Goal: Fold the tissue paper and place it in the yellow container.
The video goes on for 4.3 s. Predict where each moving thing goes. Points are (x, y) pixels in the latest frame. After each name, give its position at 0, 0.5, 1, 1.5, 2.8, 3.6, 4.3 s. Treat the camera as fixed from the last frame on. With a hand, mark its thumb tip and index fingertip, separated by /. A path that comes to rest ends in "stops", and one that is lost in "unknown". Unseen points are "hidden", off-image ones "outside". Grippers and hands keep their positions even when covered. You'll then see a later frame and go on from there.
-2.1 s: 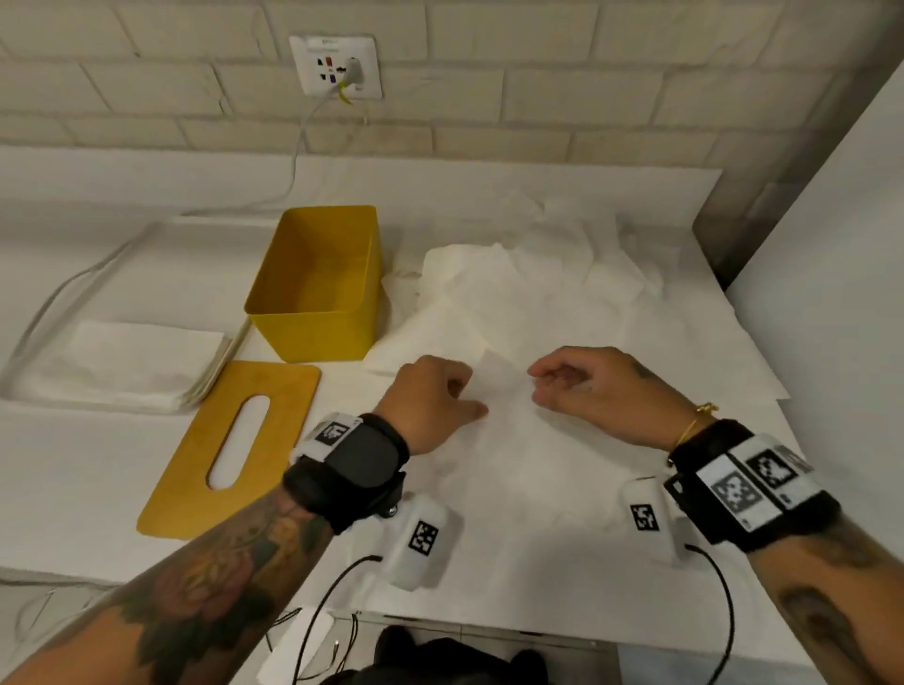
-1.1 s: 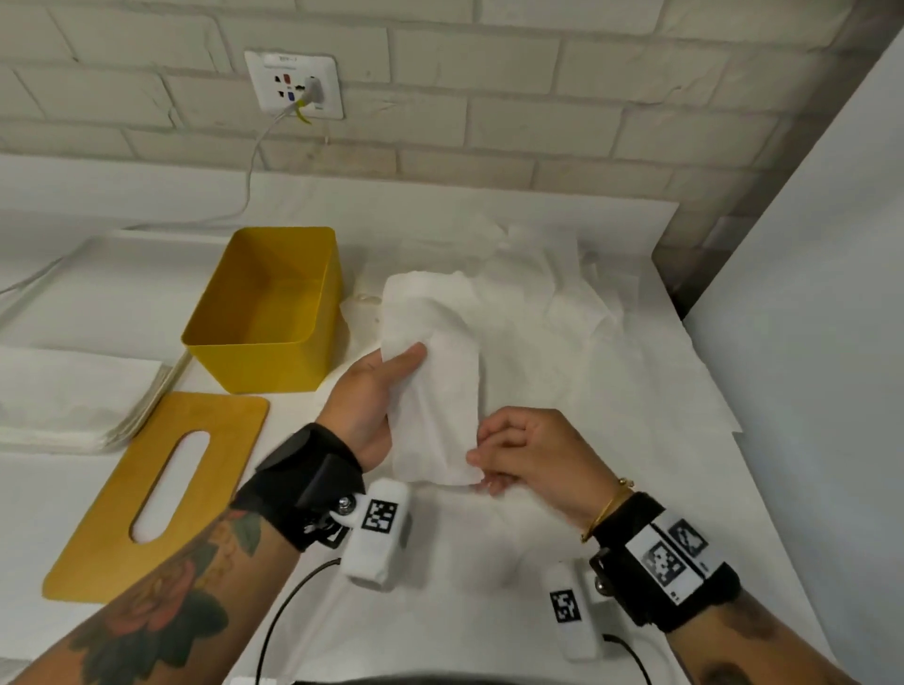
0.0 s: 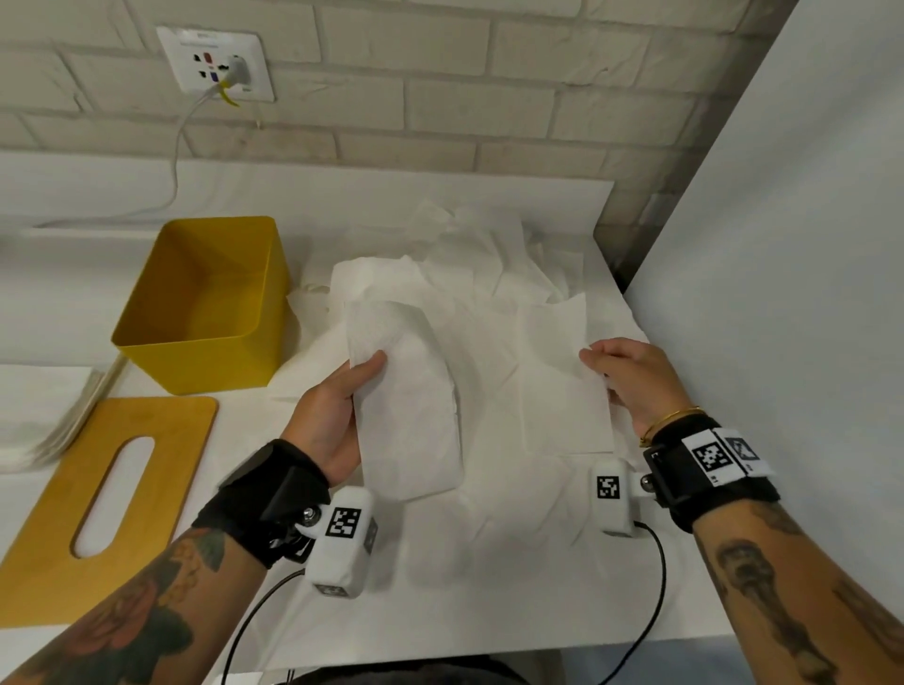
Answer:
folded white tissue stack: (405, 400) (404, 398) (399, 383) (419, 374) (371, 364) (317, 385) (366, 367)
white tissue sheet: (562, 376) (550, 381) (460, 338) hidden hidden hidden hidden
white tissue sheet: hidden hidden hidden hidden hidden (456, 275) (366, 364)
left hand: (384, 355)/(406, 343) (380, 355)/(402, 343) (387, 343)/(410, 329) (338, 312)/(409, 315) (349, 321)/(362, 311) (271, 331)/(308, 324) (273, 303)/(362, 306)
right hand: (578, 350)/(582, 350) (568, 333)/(576, 334) (472, 311)/(495, 245) (448, 340)/(473, 301) (403, 438)/(397, 430) (450, 248)/(460, 252) (371, 339)/(389, 303)

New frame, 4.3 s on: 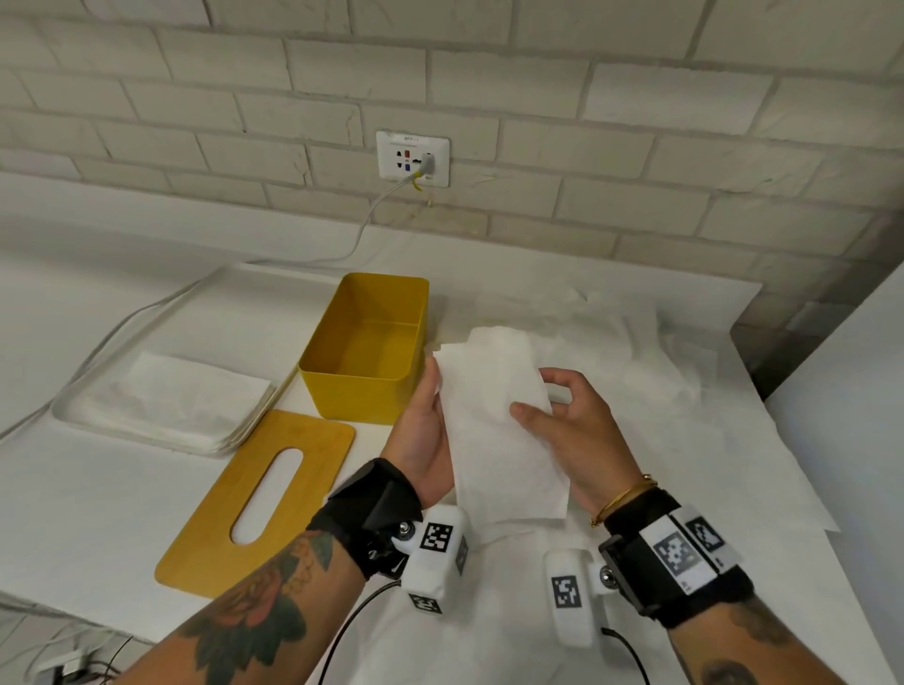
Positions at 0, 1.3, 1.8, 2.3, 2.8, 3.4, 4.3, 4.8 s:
folded white tissue stack: (500, 431) (456, 449) (467, 446) (469, 448) (473, 440) (509, 438) (478, 442) (482, 437)
white tissue sheet: hidden (595, 511) (604, 484) (591, 499) (584, 403) (511, 435) hidden hidden
white tissue sheet: hidden hidden hidden hidden hidden hidden (621, 442) (654, 387)
left hand: (432, 358)/(503, 372) (437, 392)/(459, 389) (445, 383)/(469, 386) (447, 388)/(465, 389) (449, 377)/(472, 380) (467, 358)/(517, 376) (452, 374)/(470, 377) (455, 368)/(472, 370)
right hand: (509, 405)/(530, 374) (567, 497)/(592, 482) (585, 406)/(599, 401) (562, 472)/(583, 452) (603, 386)/(602, 376) (524, 381)/(526, 376) (641, 420)/(658, 409) (706, 346)/(723, 344)

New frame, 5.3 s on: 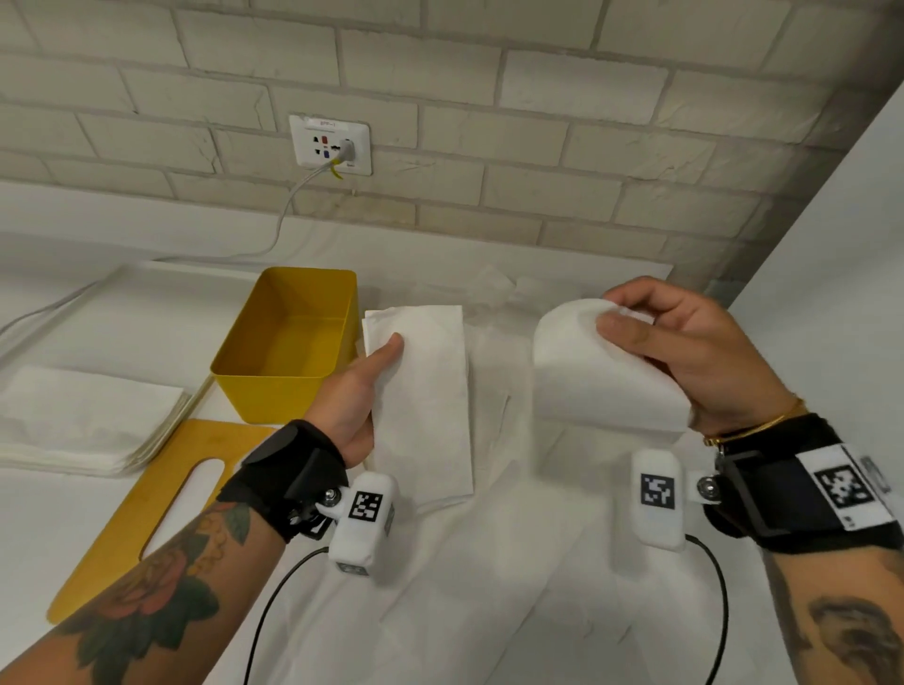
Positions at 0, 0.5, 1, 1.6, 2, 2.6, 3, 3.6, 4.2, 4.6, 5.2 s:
folded white tissue stack: (421, 405) (488, 440) (439, 409) (453, 405) (434, 385) (445, 393) (441, 380) (448, 375) (471, 377) (448, 380) (435, 386)
white tissue sheet: (600, 374) (500, 430) hidden hidden hidden hidden hidden hidden hidden hidden hidden
white tissue sheet: hidden hidden (575, 414) (472, 393) (491, 322) hidden hidden hidden hidden hidden hidden
left hand: (402, 337)/(426, 344) (461, 371)/(488, 384) (414, 364)/(431, 358) (424, 361)/(445, 363) (408, 338)/(441, 341) (429, 346)/(452, 351) (424, 332)/(449, 334) (406, 393)/(403, 347) (437, 462)/(444, 440) (428, 373)/(429, 344) (433, 405)/(422, 369)
right hand: (607, 320)/(605, 312) (500, 350)/(502, 347) (572, 356)/(576, 335) (501, 348)/(515, 357) (498, 318)/(499, 286) (455, 377)/(474, 357) (465, 410)/(477, 368) (456, 388)/(461, 361) (496, 353)/(497, 338) (466, 371)/(469, 349) (454, 397)/(444, 381)

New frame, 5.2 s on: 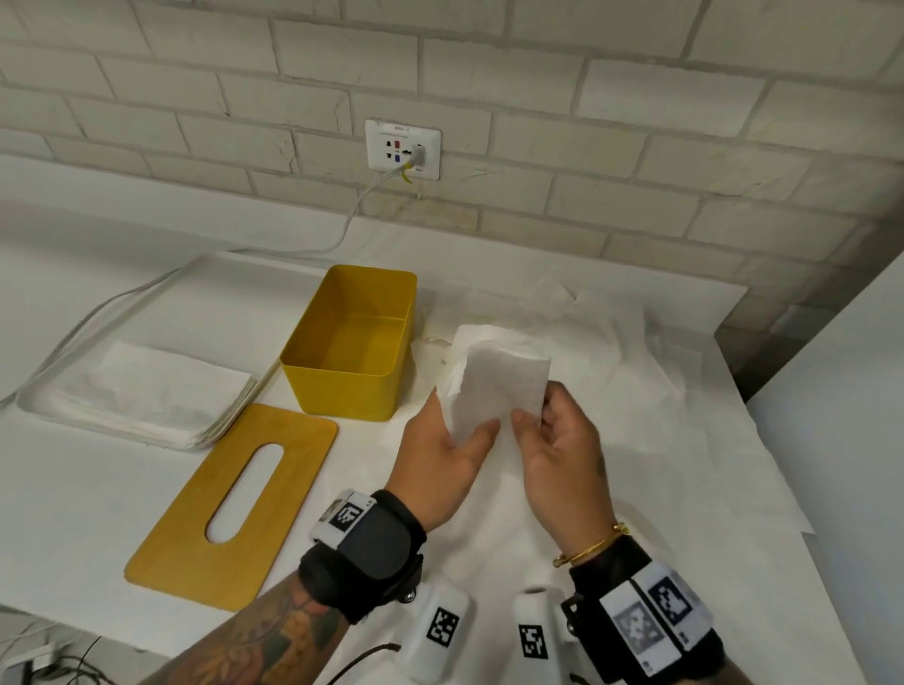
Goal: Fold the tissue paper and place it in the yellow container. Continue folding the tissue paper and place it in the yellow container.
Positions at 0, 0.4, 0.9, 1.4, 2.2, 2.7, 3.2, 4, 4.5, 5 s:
folded white tissue stack: (496, 395) (490, 383) (436, 412) (410, 416) (360, 329) (340, 323) (351, 340) (338, 333) (349, 344) (349, 344)
folded white tissue stack: hidden hidden hidden hidden hidden hidden hidden hidden (465, 432) (489, 436)
left hand: (493, 414)/(483, 376) (481, 416)/(480, 384) (433, 430)/(432, 381) (405, 431)/(411, 393) (301, 239)/(329, 284) (286, 344)/(291, 342) (287, 341)/(291, 346) (272, 334)/(272, 333) (396, 400)/(396, 404) (449, 423)/(448, 379)
right hand: (515, 408)/(507, 392) (505, 395)/(502, 385) (498, 305)/(503, 279) (436, 325)/(440, 298) (375, 354)/(369, 325) (359, 324)/(363, 314) (351, 367)/(374, 344) (300, 344)/(336, 338) (520, 325)/(519, 320) (516, 419)/(523, 400)

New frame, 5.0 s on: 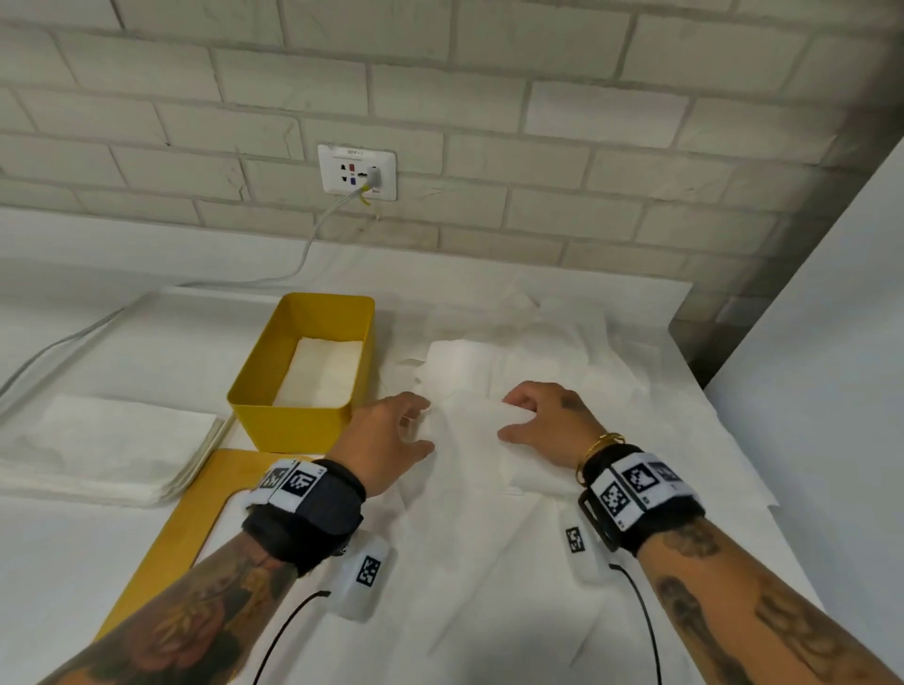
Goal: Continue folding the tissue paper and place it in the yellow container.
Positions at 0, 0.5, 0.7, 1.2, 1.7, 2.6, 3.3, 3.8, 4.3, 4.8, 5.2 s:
folded white tissue stack: (473, 452) (516, 398) (515, 397) (513, 391) (520, 386) (515, 402) (446, 433) (454, 447) (499, 481) (500, 449) (476, 434)
white tissue sheet: hidden hidden hidden hidden hidden hidden (574, 496) (583, 479) (571, 427) (546, 432) (554, 423)
left hand: (432, 443)/(426, 399) (481, 364)/(480, 359) (470, 359)/(471, 362) (456, 357)/(482, 355) (453, 348)/(482, 340) (481, 366)/(501, 355) (422, 387)/(431, 369) (434, 401)/(444, 391) (471, 419)/(491, 423) (501, 425)/(491, 392) (477, 414)/(470, 372)
right hand: (497, 431)/(502, 411) (528, 332)/(535, 297) (547, 354)/(562, 339) (559, 358)/(570, 358) (590, 341)/(600, 327) (536, 361)/(576, 333) (588, 490)/(589, 467) (607, 434)/(604, 432) (621, 393)/(622, 380) (631, 419)/(624, 411) (616, 421)/(610, 384)

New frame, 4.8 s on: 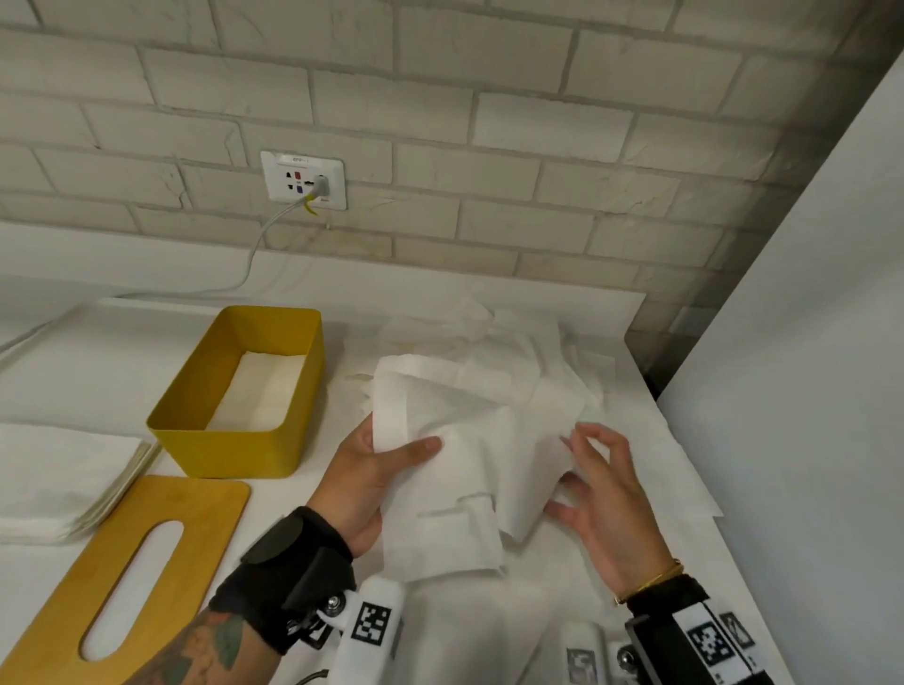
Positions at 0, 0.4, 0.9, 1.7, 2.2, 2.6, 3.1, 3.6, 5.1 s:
folded white tissue stack: (435, 473) (408, 459) (395, 458) (360, 426) (458, 468) (447, 448) (455, 439) (465, 439) (361, 452)
white tissue sheet: (487, 452) (493, 444) (478, 450) (538, 439) (472, 489) hidden hidden hidden hidden
left hand: (437, 447)/(433, 410) (411, 437)/(409, 391) (406, 449)/(396, 401) (341, 387)/(357, 384) (433, 390)/(453, 384) (436, 425)/(434, 386) (410, 392)/(437, 380) (423, 367)/(454, 384) (342, 419)/(344, 378)
right hand: (571, 437)/(568, 427) (555, 441)/(553, 401) (558, 447)/(566, 393) (601, 404)/(602, 395) (453, 384)/(457, 372) (482, 422)/(486, 378) (525, 399)/(508, 386) (497, 383)/(494, 384) (492, 427)/(496, 433)

